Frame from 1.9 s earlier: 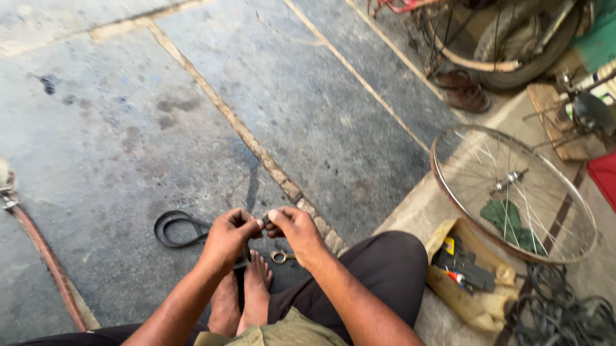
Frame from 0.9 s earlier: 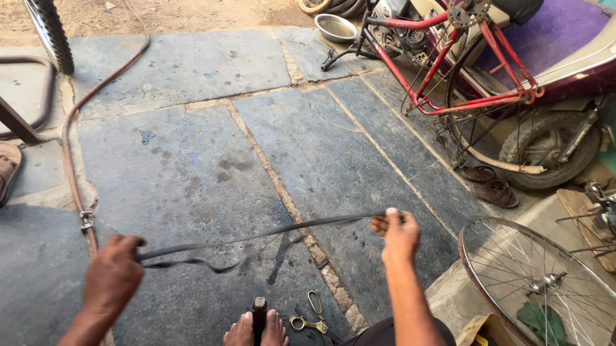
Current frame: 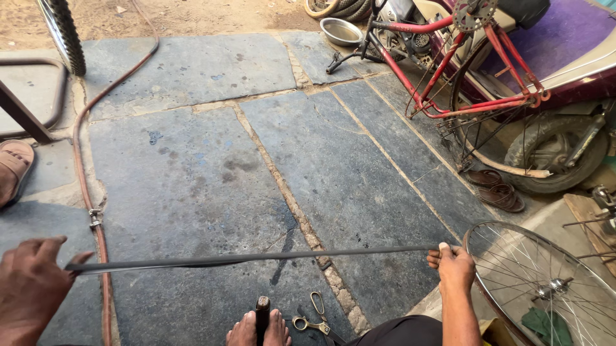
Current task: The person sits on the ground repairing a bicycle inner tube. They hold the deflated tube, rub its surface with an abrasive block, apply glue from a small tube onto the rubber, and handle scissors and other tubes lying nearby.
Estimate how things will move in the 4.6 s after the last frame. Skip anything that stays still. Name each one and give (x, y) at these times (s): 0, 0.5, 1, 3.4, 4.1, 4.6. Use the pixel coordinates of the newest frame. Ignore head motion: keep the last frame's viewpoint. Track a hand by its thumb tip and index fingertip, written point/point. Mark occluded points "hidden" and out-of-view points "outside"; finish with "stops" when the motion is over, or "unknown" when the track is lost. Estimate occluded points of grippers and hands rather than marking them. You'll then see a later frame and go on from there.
black rubber tube strip: (255, 257) (258, 260) (229, 268) (166, 291) (176, 289) (178, 289)
left hand: (90, 246)/(68, 264) (104, 261)/(80, 258) (89, 256)/(70, 269) (255, 310)/(260, 303) (237, 330)/(241, 334) (224, 319)/(227, 323)
right hand: (444, 245)/(440, 248) (449, 253)/(446, 256) (385, 230)/(381, 234) (274, 296)/(272, 303) (359, 281)/(361, 280) (339, 298)/(342, 293)

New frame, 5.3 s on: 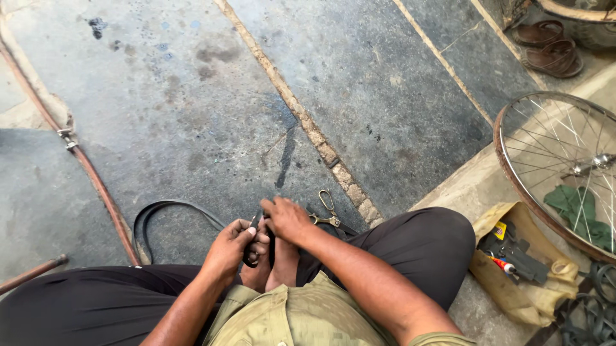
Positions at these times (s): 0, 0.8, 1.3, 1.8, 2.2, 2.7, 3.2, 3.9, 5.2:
black rubber tube strip: (168, 203) (164, 203) (163, 204) (157, 206) (159, 206) (156, 207) (160, 206) (155, 213) (163, 223)
dark abrasive block: (269, 226) (303, 185) (295, 194) (299, 194) (303, 192) (306, 192) (302, 200) (268, 234) (284, 244)
left hand: (252, 228)/(258, 231) (254, 215)/(257, 215) (273, 219)/(274, 216) (279, 219)/(283, 217) (279, 216)/(283, 210) (275, 214)/(280, 199) (272, 210)/(277, 200) (267, 201)/(270, 193) (276, 212)/(285, 202)
right hand: (266, 222)/(262, 202) (304, 199)/(301, 183) (279, 207)/(285, 195) (286, 204)/(294, 192) (290, 202)/(298, 191) (294, 201)/(302, 192) (306, 187)/(297, 183) (274, 217)/(290, 175) (297, 214)/(310, 175)

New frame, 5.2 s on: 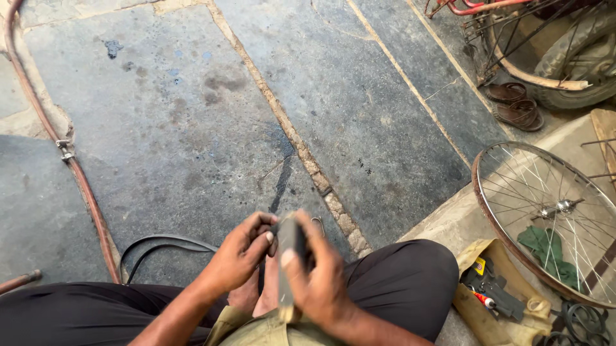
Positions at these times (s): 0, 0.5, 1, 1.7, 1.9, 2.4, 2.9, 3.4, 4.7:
black rubber tube strip: (162, 239) (157, 241) (154, 244) (151, 248) (152, 247) (146, 249) (143, 250) (144, 252) (157, 245)
dark abrasive block: (290, 264) (289, 249) (320, 204) (293, 239) (326, 195) (314, 221) (293, 239) (310, 214) (324, 196)
left hand: (274, 235)/(284, 226) (276, 238)/(285, 225) (292, 244)/(296, 238) (280, 230)/(284, 218) (295, 243)/(299, 236) (281, 231)/(285, 224) (277, 230)/(281, 220) (289, 240)/(293, 232) (291, 247)/(293, 238)
right hand: (297, 237)/(311, 201) (291, 235)/(304, 198) (314, 198)/(329, 173) (298, 233)/(310, 197) (320, 199)/(337, 172) (315, 215)/(332, 182) (300, 228)/(313, 194) (307, 211)/(322, 184) (321, 192)/(338, 171)

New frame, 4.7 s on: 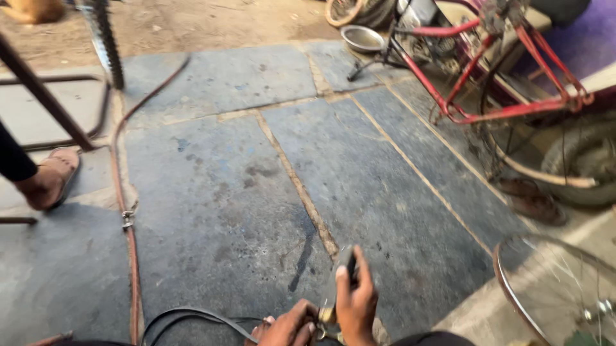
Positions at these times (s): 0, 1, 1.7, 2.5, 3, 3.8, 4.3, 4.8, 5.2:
black rubber tube strip: (185, 311) (204, 304) (201, 303) (197, 306) (201, 305) stops
dark abrasive block: (343, 274) (376, 246) (374, 231) (360, 239) (342, 266) (339, 276) (347, 262) (364, 248) (372, 240)
left hand: (308, 327)/(311, 318) (292, 319)/(301, 307) (284, 313)/(292, 288) (286, 318)/(289, 323) (292, 323)/(296, 319) (291, 315)/(297, 311) (297, 321)/(303, 318) (307, 327)/(314, 323) (306, 328)/(315, 322)
right hand: (339, 269)/(356, 250) (334, 281)/(351, 257) (325, 302)/(322, 276) (322, 301)/(325, 273) (301, 317)/(316, 280) (309, 321)/(322, 284) (310, 312)/(323, 278) (327, 274)/(343, 252) (327, 285)/(342, 260)

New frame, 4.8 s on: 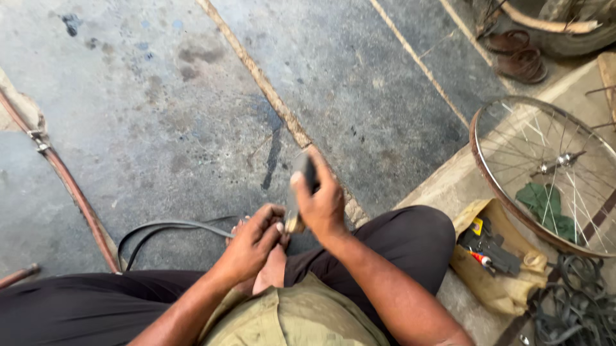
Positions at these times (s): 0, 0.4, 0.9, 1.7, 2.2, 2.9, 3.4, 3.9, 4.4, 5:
black rubber tube strip: (164, 225) (162, 225) (160, 225) (162, 224) (161, 224) (175, 215) (160, 228) (164, 231) (161, 232) (166, 230)
dark abrasive block: (305, 187) (304, 192) (316, 175) (314, 182) (327, 172) (278, 206) (267, 220) (256, 235) stops
left hand: (281, 226)/(288, 220) (281, 227)/(289, 219) (282, 223)/(290, 213) (282, 221)/(287, 216) (277, 220)/(287, 211) (144, 212)/(149, 207) (228, 239)/(233, 235) (248, 222)/(248, 221) (251, 215)/(252, 211) (250, 220)/(250, 218)
right hand: (294, 174)/(311, 146) (296, 184)/(312, 154) (310, 166)/(332, 138) (302, 168)/(320, 140) (314, 164)/(335, 137) (278, 215)/(279, 188) (268, 225)/(267, 217) (256, 222)/(257, 201) (276, 252)/(261, 251) (269, 203)/(262, 215)

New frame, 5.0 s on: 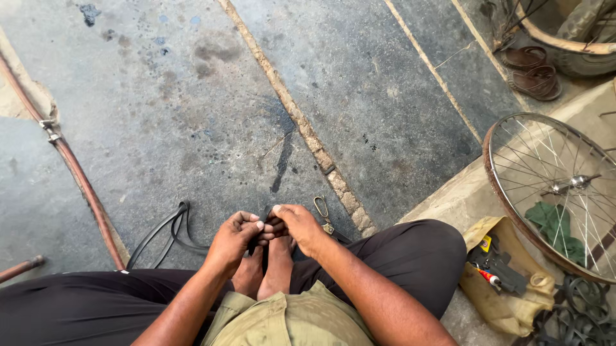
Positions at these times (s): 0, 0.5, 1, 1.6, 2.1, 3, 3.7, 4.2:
black rubber tube strip: (173, 229) (171, 227) (180, 213) (185, 206) (178, 221) stops
red and yellow glue tube: (488, 277) (488, 277) (488, 277) (472, 271) (435, 186) (271, 228) (269, 228) (283, 255)
left hand: (258, 223)/(258, 221) (259, 224)/(259, 225) (248, 230)/(254, 235) (243, 227)/(244, 234) (252, 223)/(258, 224) (259, 217)/(265, 219) (255, 215)/(262, 218) (279, 246)/(282, 250)
right hand: (278, 208)/(270, 219) (268, 215)/(267, 225) (260, 222)/(264, 219) (471, 260)/(491, 270) (439, 201)/(435, 194) (275, 225)/(270, 216) (278, 226)/(269, 220) (287, 226)/(282, 238)

